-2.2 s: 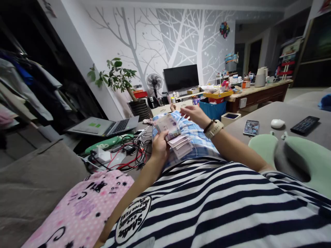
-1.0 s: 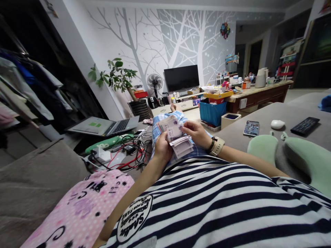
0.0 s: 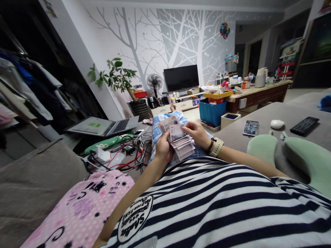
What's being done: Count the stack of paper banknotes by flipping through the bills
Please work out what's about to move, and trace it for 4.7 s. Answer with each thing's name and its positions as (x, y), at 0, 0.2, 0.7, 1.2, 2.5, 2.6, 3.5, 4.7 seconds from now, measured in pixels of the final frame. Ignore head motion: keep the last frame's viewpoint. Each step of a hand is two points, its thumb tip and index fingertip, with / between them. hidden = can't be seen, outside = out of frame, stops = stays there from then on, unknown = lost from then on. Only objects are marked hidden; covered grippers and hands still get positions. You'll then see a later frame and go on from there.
right hand: (175, 127)/(186, 132) (175, 127)/(186, 131) (175, 128)/(186, 130) (179, 123)/(188, 133) (174, 128)/(184, 130) (175, 129)/(183, 130) (181, 122)/(188, 134) (178, 125)/(185, 129)

